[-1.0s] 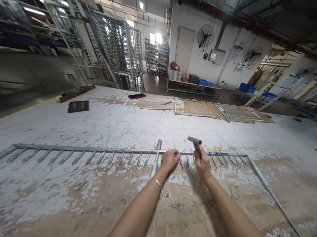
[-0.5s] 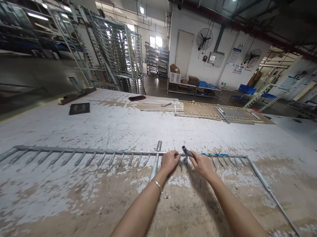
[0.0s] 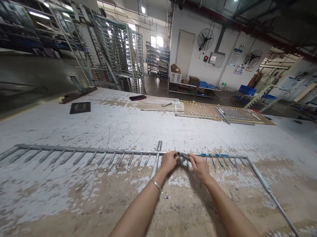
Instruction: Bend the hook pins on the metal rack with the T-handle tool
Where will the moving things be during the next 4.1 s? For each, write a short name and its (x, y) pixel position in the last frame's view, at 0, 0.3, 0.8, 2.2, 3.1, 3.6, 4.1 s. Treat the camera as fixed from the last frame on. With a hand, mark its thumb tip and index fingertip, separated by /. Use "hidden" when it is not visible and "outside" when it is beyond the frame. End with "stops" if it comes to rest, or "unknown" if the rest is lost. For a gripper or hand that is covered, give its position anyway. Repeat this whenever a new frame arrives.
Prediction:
gray metal T-handle tool: (184, 157) (196, 146) (187, 155) (189, 150) (194, 146) (207, 149) (205, 148)
left hand: (179, 156)/(179, 156) (178, 155)/(179, 155) (178, 156)/(178, 156) (179, 157)/(179, 157) (179, 156)/(178, 156) (173, 160)/(180, 160) (183, 156)/(182, 156)
right hand: (190, 157)/(188, 154) (197, 154)/(195, 150) (192, 157)/(191, 151) (191, 155)/(189, 154) (195, 153)/(194, 147) (210, 154)/(205, 155) (207, 156)/(205, 149)

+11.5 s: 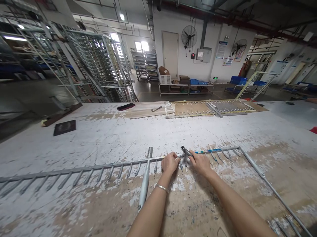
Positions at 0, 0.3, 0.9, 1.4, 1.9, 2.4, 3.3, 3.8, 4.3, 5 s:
gray metal T-handle tool: (186, 152) (185, 153) (188, 151) (196, 147) (199, 152) (198, 154) (195, 147) (186, 152) (187, 148) (202, 151)
left hand: (179, 159)/(177, 158) (179, 158)/(177, 158) (179, 158)/(177, 159) (176, 154)/(177, 153) (171, 156)/(173, 156) (163, 151)/(166, 148) (179, 158)/(176, 159) (179, 159)/(176, 160) (179, 159)/(176, 160) (178, 164)/(182, 163)
right hand: (190, 156)/(189, 150) (189, 157)/(188, 151) (191, 156)/(191, 150) (198, 153)/(197, 150) (202, 158)/(200, 154) (202, 161)/(200, 157) (198, 154)/(196, 150) (190, 155)/(189, 149) (190, 155)/(189, 149) (206, 157)/(202, 154)

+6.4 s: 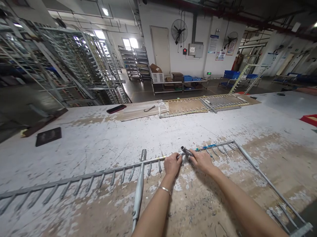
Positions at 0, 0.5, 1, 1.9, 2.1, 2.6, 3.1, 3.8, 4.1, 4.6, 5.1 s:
gray metal T-handle tool: (187, 151) (190, 144) (186, 149) (187, 151) (187, 151) (190, 145) (188, 150) (188, 150) (189, 145) (186, 150) (192, 145)

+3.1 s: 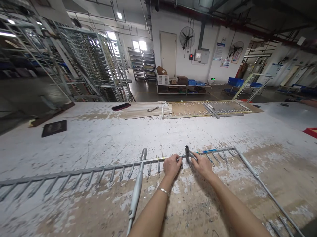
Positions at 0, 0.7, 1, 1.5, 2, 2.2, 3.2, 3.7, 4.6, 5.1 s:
gray metal T-handle tool: (189, 153) (189, 153) (190, 148) (187, 153) (193, 148) (189, 152) (204, 147) (209, 150) (192, 148) (193, 152)
right hand: (192, 157)/(192, 152) (193, 158)/(192, 153) (192, 156)/(191, 148) (190, 158)/(189, 151) (193, 156)/(192, 149) (192, 158)/(191, 152) (205, 154)/(203, 150) (211, 156)/(208, 152) (195, 155)/(194, 147) (197, 156)/(196, 150)

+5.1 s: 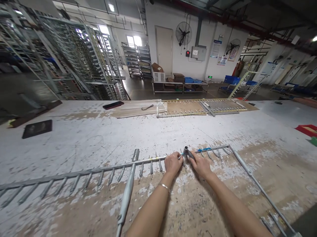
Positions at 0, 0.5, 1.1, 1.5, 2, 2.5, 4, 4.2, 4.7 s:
gray metal T-handle tool: (188, 152) (190, 146) (190, 144) (193, 145) (189, 147) (187, 151) (186, 154) (192, 147) (189, 152)

